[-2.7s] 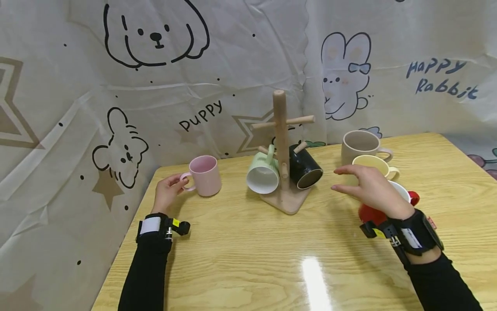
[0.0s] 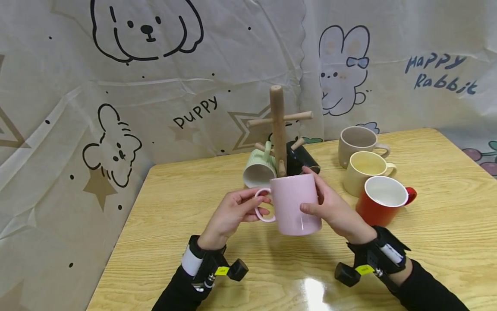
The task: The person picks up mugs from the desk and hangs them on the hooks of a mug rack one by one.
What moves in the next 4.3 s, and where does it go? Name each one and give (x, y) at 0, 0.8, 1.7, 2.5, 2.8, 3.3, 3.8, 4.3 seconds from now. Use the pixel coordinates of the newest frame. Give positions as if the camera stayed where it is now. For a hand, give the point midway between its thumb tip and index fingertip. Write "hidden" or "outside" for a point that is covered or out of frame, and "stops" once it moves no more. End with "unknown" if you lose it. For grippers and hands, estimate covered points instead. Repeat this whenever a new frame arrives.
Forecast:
pink mug: (294, 205) (297, 207) (302, 193) (293, 194) (290, 191) (289, 192) (286, 193) (280, 199)
left hand: (260, 194) (258, 193) (233, 186) (237, 191) (238, 191) (240, 193) (240, 193) (233, 190)
right hand: (292, 183) (287, 193) (299, 182) (289, 185) (287, 187) (285, 189) (298, 185) (327, 158)

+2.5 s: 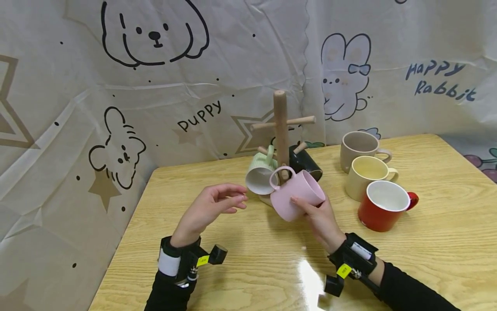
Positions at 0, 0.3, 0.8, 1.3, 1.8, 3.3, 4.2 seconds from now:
pink mug: (297, 195) (293, 193) (292, 194) (290, 194) (286, 198) stops
left hand: (240, 193) (241, 193) (243, 195) (243, 196) (236, 192) (217, 196) (218, 197)
right hand: (291, 188) (289, 190) (287, 192) (301, 188) (329, 162) (399, 197) (400, 183)

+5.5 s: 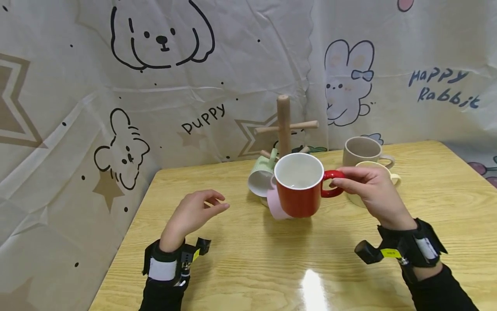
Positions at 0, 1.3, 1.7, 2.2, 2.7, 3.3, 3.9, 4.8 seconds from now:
red mug: (300, 185) (271, 212) (269, 214) (264, 210) (226, 163) (246, 153) (261, 154) (265, 154)
left hand: (222, 201) (267, 198) (267, 199) (260, 196) (221, 158) (237, 145) (251, 146) (232, 155)
right hand: (324, 176) (293, 201) (290, 203) (297, 196) (343, 170) (340, 168) (343, 166) (386, 152)

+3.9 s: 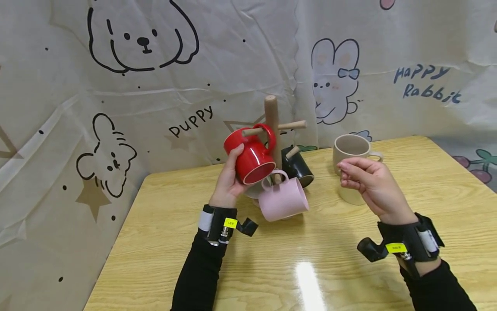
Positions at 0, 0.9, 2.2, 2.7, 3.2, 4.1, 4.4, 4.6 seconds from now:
pink mug: (283, 199) (283, 199) (283, 199) (283, 199) (283, 199) (268, 197) (263, 193) (263, 193)
red mug: (250, 155) (254, 156) (254, 156) (254, 156) (254, 156) (257, 144) stops
left hand: (240, 148) (221, 158) (196, 206) (198, 208) (198, 208) (201, 210) unknown
right hand: (331, 166) (373, 151) (322, 148) (288, 133) (288, 134) (285, 138) (279, 140) (278, 141)

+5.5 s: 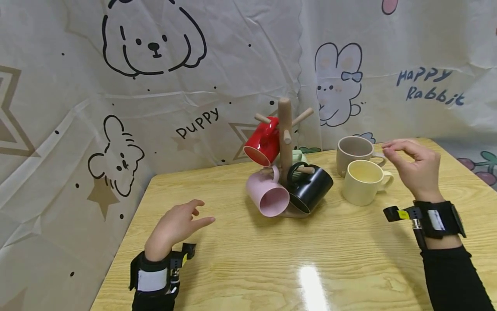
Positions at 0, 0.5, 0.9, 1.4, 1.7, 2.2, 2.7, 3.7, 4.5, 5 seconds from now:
pale yellow mug: (363, 182) (363, 182) (362, 182) (363, 183) (370, 177) (371, 174) (359, 172) (304, 216) (298, 212) (296, 210)
left hand: (206, 210) (207, 210) (207, 210) (206, 211) (205, 210) (206, 210) (207, 210) (212, 212) (251, 198) (269, 191)
right hand: (373, 150) (382, 160) (372, 175) (376, 179) (383, 172) (387, 162) (381, 158) (322, 185) (316, 185) (316, 183)

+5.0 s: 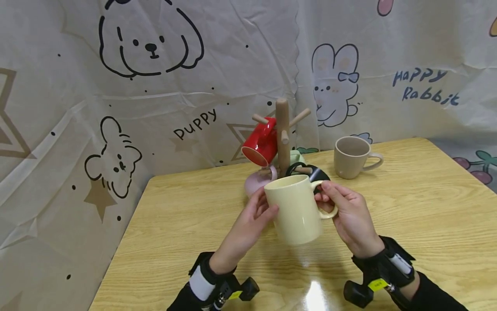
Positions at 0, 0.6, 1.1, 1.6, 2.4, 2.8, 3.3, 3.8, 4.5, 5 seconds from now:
pale yellow mug: (294, 209) (294, 206) (290, 203) (266, 172) (266, 165) (272, 166) (275, 165) (277, 163) (282, 165) (282, 165)
left hand: (267, 191) (288, 191) (284, 187) (258, 164) (259, 156) (262, 158) (268, 157) (269, 159) (263, 162) (239, 179)
right hand: (314, 183) (314, 181) (310, 181) (320, 175) (320, 174) (319, 175) stops

